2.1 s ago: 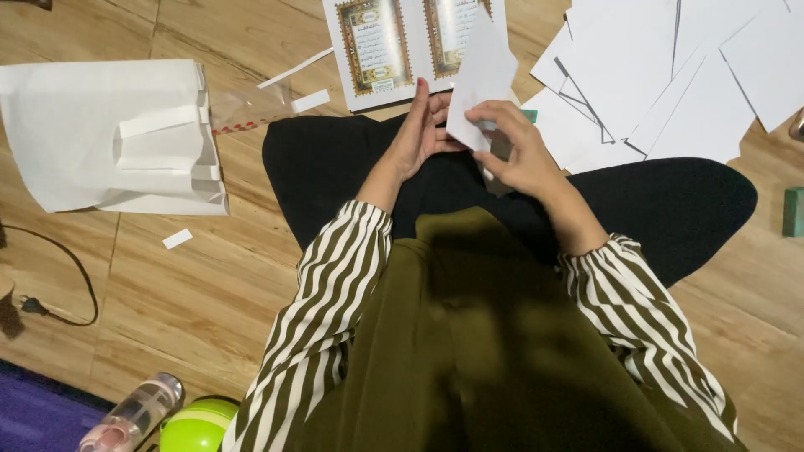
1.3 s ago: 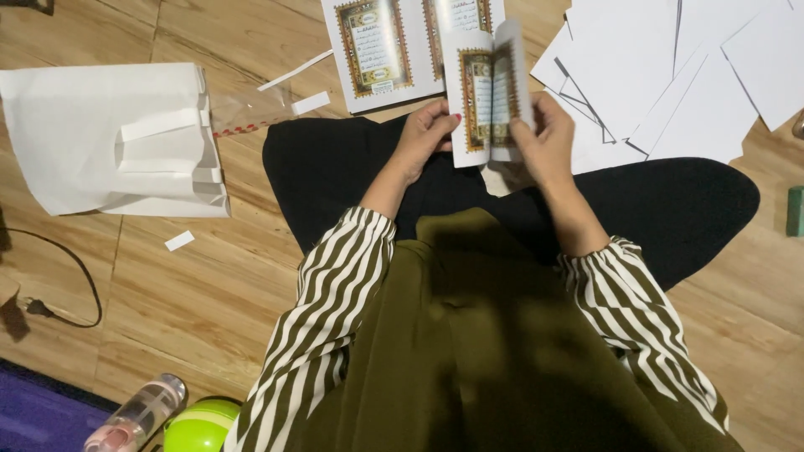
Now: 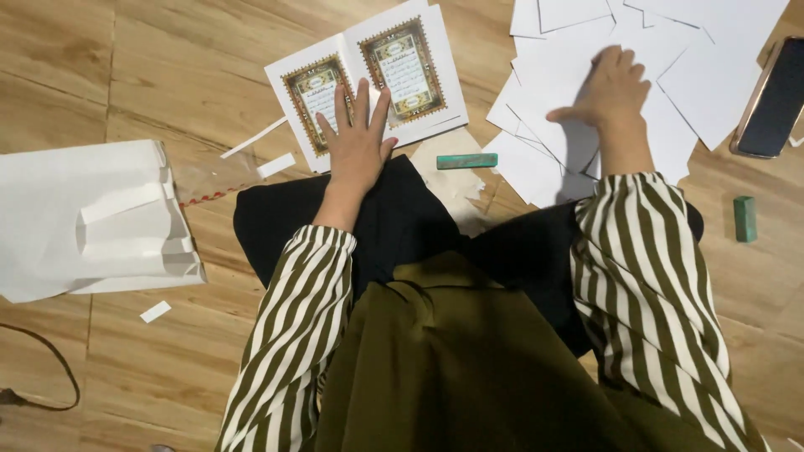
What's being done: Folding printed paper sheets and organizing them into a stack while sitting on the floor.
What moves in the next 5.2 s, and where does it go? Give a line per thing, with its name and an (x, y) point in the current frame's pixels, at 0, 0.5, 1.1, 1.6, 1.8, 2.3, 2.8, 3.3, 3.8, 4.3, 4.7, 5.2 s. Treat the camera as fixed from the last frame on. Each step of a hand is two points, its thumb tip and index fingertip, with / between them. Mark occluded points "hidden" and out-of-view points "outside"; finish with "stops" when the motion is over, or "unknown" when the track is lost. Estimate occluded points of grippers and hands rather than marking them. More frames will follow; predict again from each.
folded printed sheet: (572, 94) (525, 101) (476, 125) (486, 128) (478, 148) (480, 145) (473, 150) (473, 130) (466, 114) (371, 86) (356, 88) (359, 82)
left hand: (396, 139)/(386, 91) (474, 156)/(451, 111) (460, 151)/(475, 138) (455, 151)/(453, 154) (473, 148)/(458, 145) (465, 161)/(454, 145) (468, 166)/(451, 144) (409, 149)/(405, 142) (383, 138)/(381, 125) unknown
right hand: (548, 117)/(608, 60) (562, 96)/(573, 96) (464, 162)/(478, 131) (466, 182)/(474, 149) (475, 188)/(477, 142) (465, 181)/(470, 142) (467, 189)/(465, 149) (547, 145)/(543, 116) (555, 131)/(566, 96) (447, 53)/(455, 48) (458, 61)/(464, 58) (578, 12)/(583, 1)

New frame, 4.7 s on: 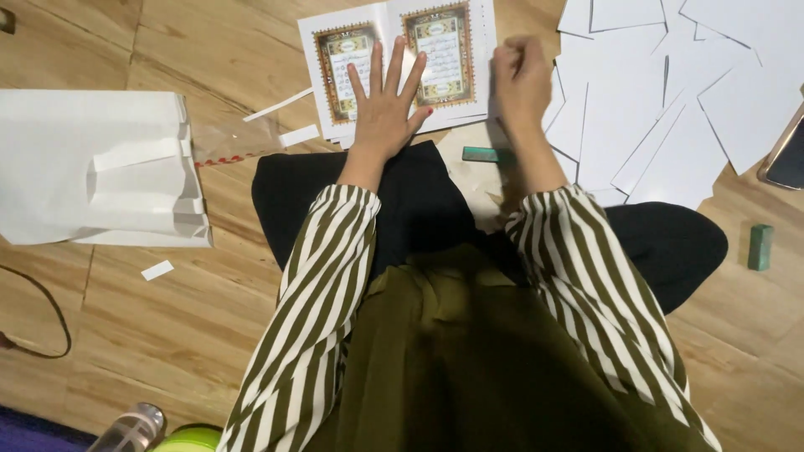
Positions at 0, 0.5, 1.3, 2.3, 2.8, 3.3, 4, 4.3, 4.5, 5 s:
green rectangular block: (487, 154) (487, 154) (487, 154) (487, 154) (487, 154) (393, 128) (194, 82) stops
folded printed sheet: hidden (603, 11) (471, 108) (448, 66) (397, 67) (380, 54) stops
folded printed sheet: hidden hidden hidden hidden hidden hidden outside (477, 21) (413, 113) (458, 92)
left hand: (434, 108)/(423, 56) (436, 101)/(419, 48) (474, 138)/(458, 116) (349, 90)/(352, 91) (418, 111)/(422, 66) (384, 114)/(378, 92) (261, 48)/(226, 12) (361, 45)/(405, 50) (377, 77)/(401, 77) (406, 131)/(395, 113)
right hand: (502, 52)/(509, 50) (629, 17)/(636, 6) (460, 156)/(467, 123) (538, 80)/(536, 91) (487, 116)/(503, 93) (402, 137)/(410, 121) (590, 21)/(596, 19) (524, 81)/(513, 71) (482, 136)/(476, 124) (516, 139)/(508, 142)

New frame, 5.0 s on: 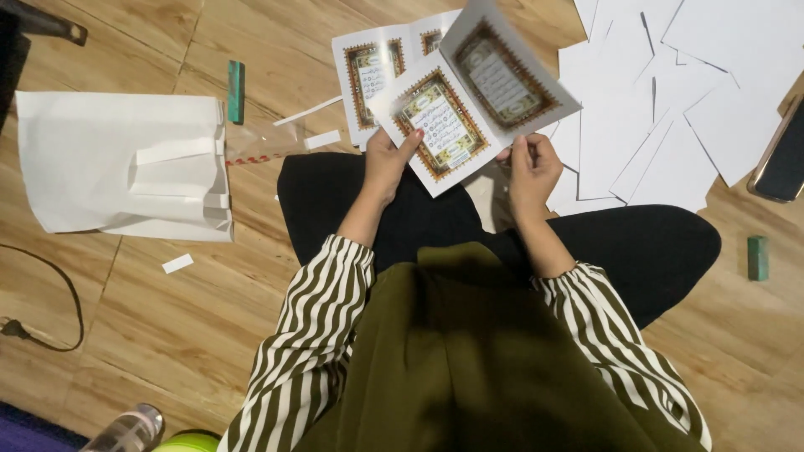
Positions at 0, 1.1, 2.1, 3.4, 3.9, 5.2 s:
stack of printed sheets: (389, 63) (389, 63) (412, 88) (431, 62) (445, 84) (424, 85)
folded printed sheet: (467, 98) (424, 75) (408, 84) hidden hidden (425, 84)
left hand: (420, 133)/(410, 118) (433, 121)/(427, 76) (371, 105)/(343, 88) (385, 83)/(363, 72) (375, 109)/(365, 91) (426, 227)/(410, 221)
right hand: (518, 138)/(512, 142) (439, 104)/(455, 70) (467, 106)/(483, 91) (484, 78)/(509, 76) (488, 83)/(506, 77) (647, 127)/(642, 119)

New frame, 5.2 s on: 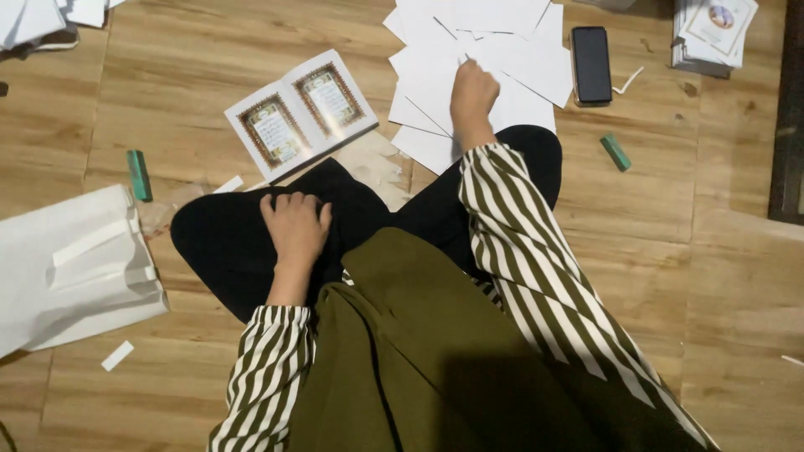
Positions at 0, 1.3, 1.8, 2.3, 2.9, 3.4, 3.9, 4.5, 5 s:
folded printed sheet: (442, 78) (381, 79) (340, 117) (347, 114) (350, 107) (317, 100) (299, 69) (296, 117) (294, 112)
folded printed sheet: hidden hidden hidden hidden hidden hidden hidden (415, 68) (345, 44)
left hand: (330, 204)/(317, 207) (335, 117)/(322, 102) (342, 111)/(337, 116) (355, 111)/(344, 106) (290, 130)/(289, 131) (251, 117)/(253, 117) unknown
right hand: (475, 80)/(469, 77) (406, 57)/(401, 67) (341, 119)/(334, 97) (358, 120)/(346, 101) (420, 93)/(427, 93) (384, 84)/(384, 80) (336, 31)/(341, 26) (385, 93)/(405, 73) (379, 79)/(367, 67)

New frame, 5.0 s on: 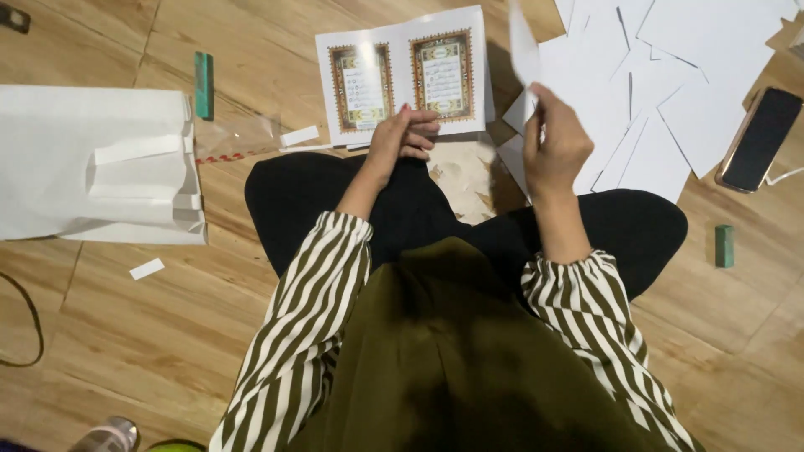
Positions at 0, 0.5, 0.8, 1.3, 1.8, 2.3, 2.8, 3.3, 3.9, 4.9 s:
folded printed sheet: (525, 56) (460, 107) (465, 106) (461, 107) (473, 77) (409, 77) stops
folded printed sheet: hidden hidden hidden hidden hidden hidden hidden (547, 109) (501, 121) (491, 132)
left hand: (411, 110)/(434, 113) (438, 127)/(435, 131) (446, 144)/(437, 130) (423, 125)/(417, 123) (389, 95)/(379, 98) (351, 103)/(325, 86) (398, 109)/(365, 53) (430, 139)/(432, 98) (455, 129)/(455, 130) (457, 135)/(454, 132)
right hand: (540, 111)/(534, 92) (441, 155)/(456, 125) (440, 156)/(451, 130) (494, 124)/(493, 120) (557, 98)/(553, 97) (479, 99)/(499, 79) (504, 83)/(532, 63) (554, 128)/(559, 120) (536, 124)/(568, 95) (513, 143)/(503, 136)

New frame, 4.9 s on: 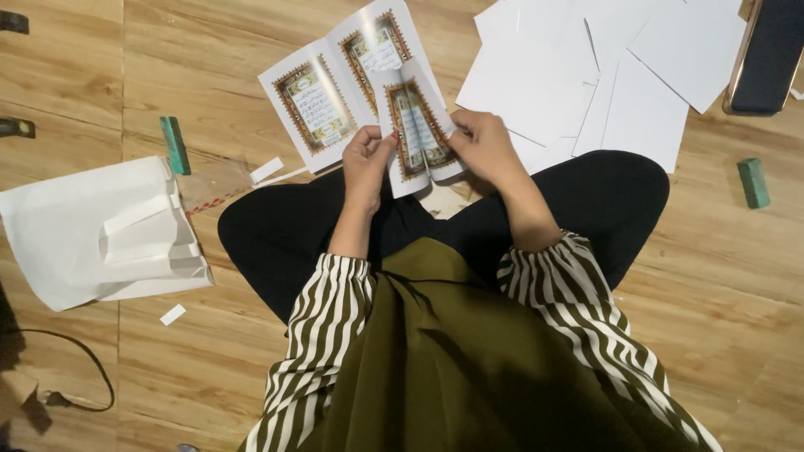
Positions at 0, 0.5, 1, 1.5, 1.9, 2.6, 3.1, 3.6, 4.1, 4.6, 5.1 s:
folded printed sheet: (418, 129) (382, 91) (350, 79) (299, 74) (327, 90) stops
folded printed sheet: hidden hidden hidden hidden (496, 88) (505, 96) (426, 121) (433, 147) (431, 153) (403, 130) (408, 125)
left hand: (392, 139)/(389, 136) (307, 127)/(299, 134) (281, 119)/(275, 124) (287, 11)/outside (376, 122)/(351, 76) (379, 120)/(354, 77) (426, 113)/(439, 79) (401, 137)/(421, 136) (433, 151)/(438, 146) (414, 131)/(410, 119) (392, 137)/(391, 135)
right hand: (450, 133)/(440, 128) (484, 83)/(470, 71) (446, 64)/(437, 61) (364, 11)/outside (405, 91)/(411, 84) (528, 99)/(555, 70) (437, 89)/(459, 94) (421, 146)/(447, 115) (439, 155)/(441, 139) (398, 162)/(409, 122) (426, 136)/(418, 117)

